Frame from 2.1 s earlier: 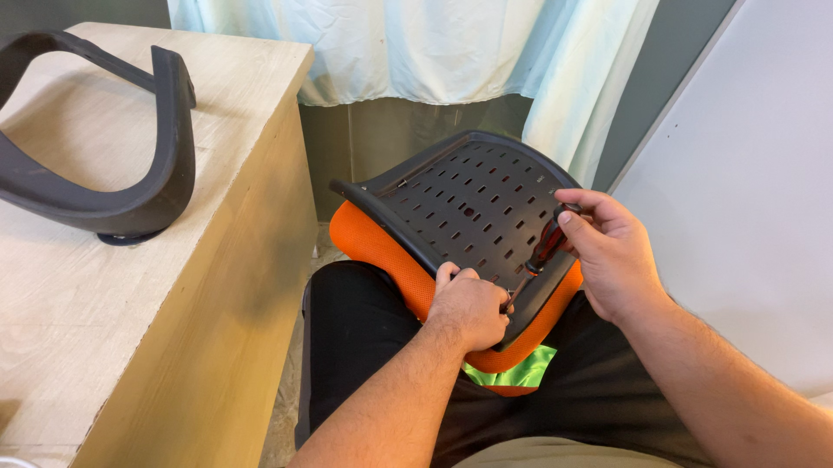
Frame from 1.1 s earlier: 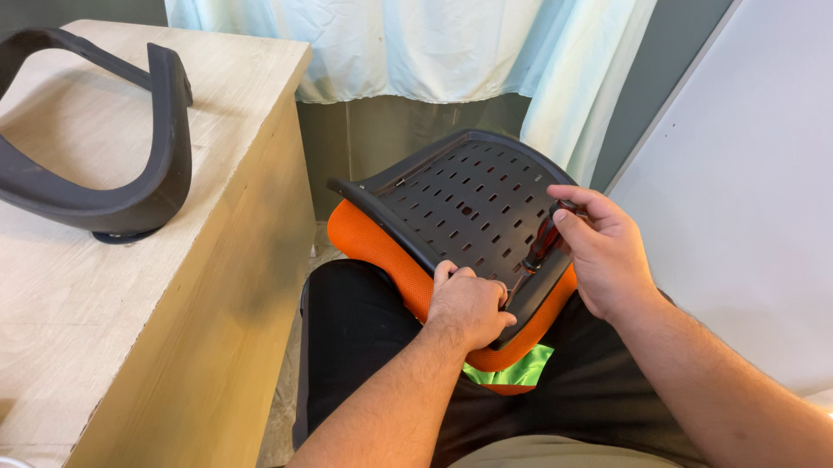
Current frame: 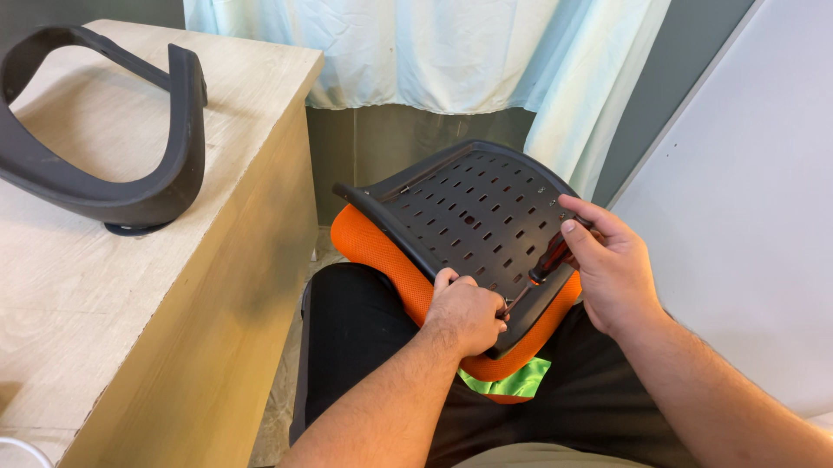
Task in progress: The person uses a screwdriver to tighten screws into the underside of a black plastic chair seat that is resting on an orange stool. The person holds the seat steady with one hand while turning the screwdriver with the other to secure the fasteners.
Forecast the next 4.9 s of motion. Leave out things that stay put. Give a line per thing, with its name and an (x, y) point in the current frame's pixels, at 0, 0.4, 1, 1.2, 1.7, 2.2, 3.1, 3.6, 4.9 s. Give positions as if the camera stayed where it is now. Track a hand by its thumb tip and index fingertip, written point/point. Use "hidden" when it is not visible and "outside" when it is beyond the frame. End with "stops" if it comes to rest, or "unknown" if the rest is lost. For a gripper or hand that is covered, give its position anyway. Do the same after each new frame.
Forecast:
red and black screwdriver: (553, 256) (550, 255) (547, 253) (545, 252) (547, 249) (546, 248) (546, 254) (545, 251) (565, 223)
left hand: (505, 328)/(501, 323) (507, 329)/(503, 321) (509, 332)/(500, 320) (507, 331)/(501, 323) (506, 332)/(499, 323) (506, 331)/(498, 320) (506, 330)/(501, 324) (509, 332)/(499, 323) (502, 300)/(495, 300)
right hand: (568, 224)/(559, 203) (570, 222)/(561, 202) (578, 222)/(563, 204) (570, 222)/(563, 198) (578, 227)/(562, 205) (576, 225)/(560, 203) (563, 220)/(554, 203) (568, 220)/(562, 198) (581, 217)/(594, 197)

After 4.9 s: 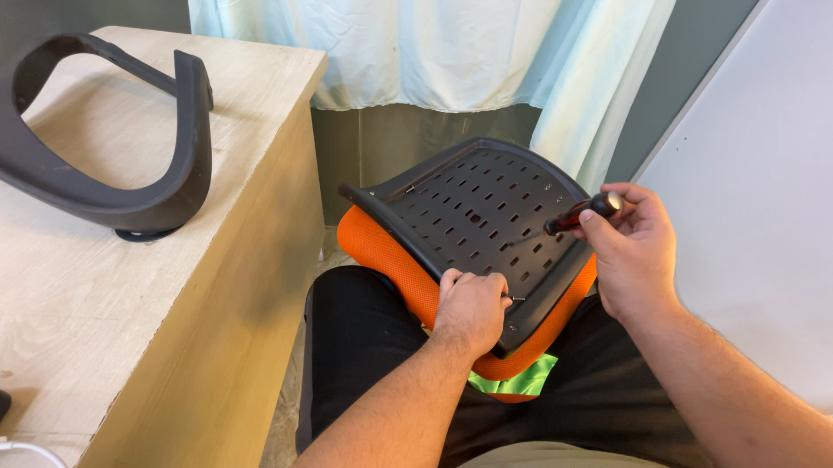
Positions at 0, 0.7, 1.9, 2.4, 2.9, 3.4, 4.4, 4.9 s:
red and black screwdriver: (573, 218) (519, 261) (512, 277) (509, 276) (506, 273) (508, 275) (510, 275) (500, 272)
left hand: (510, 297)/(503, 296) (518, 291)/(517, 290) (500, 284)/(499, 268) (499, 283)/(499, 267) (495, 282)/(495, 265) (498, 284)/(498, 267) (500, 284)/(499, 264) (491, 280)/(492, 263)
right hand: (589, 212)/(603, 192) (527, 267)/(542, 264) (534, 286)/(531, 298) (526, 314)/(520, 312) (519, 317)/(523, 321) (524, 317)/(534, 325) (528, 304)/(535, 309) (520, 314)/(526, 320)

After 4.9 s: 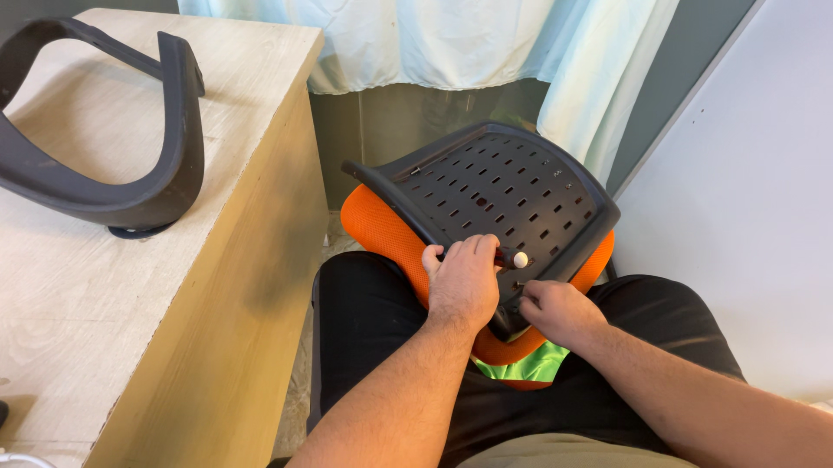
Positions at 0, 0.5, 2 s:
red and black screwdriver: (502, 257) (504, 257) (581, 256)
left hand: (494, 266)/(495, 249) (498, 267)/(497, 250) (505, 293)/(528, 283)
right hand: (523, 299)/(529, 306) (520, 297)/(534, 315) (581, 255)/(605, 224)

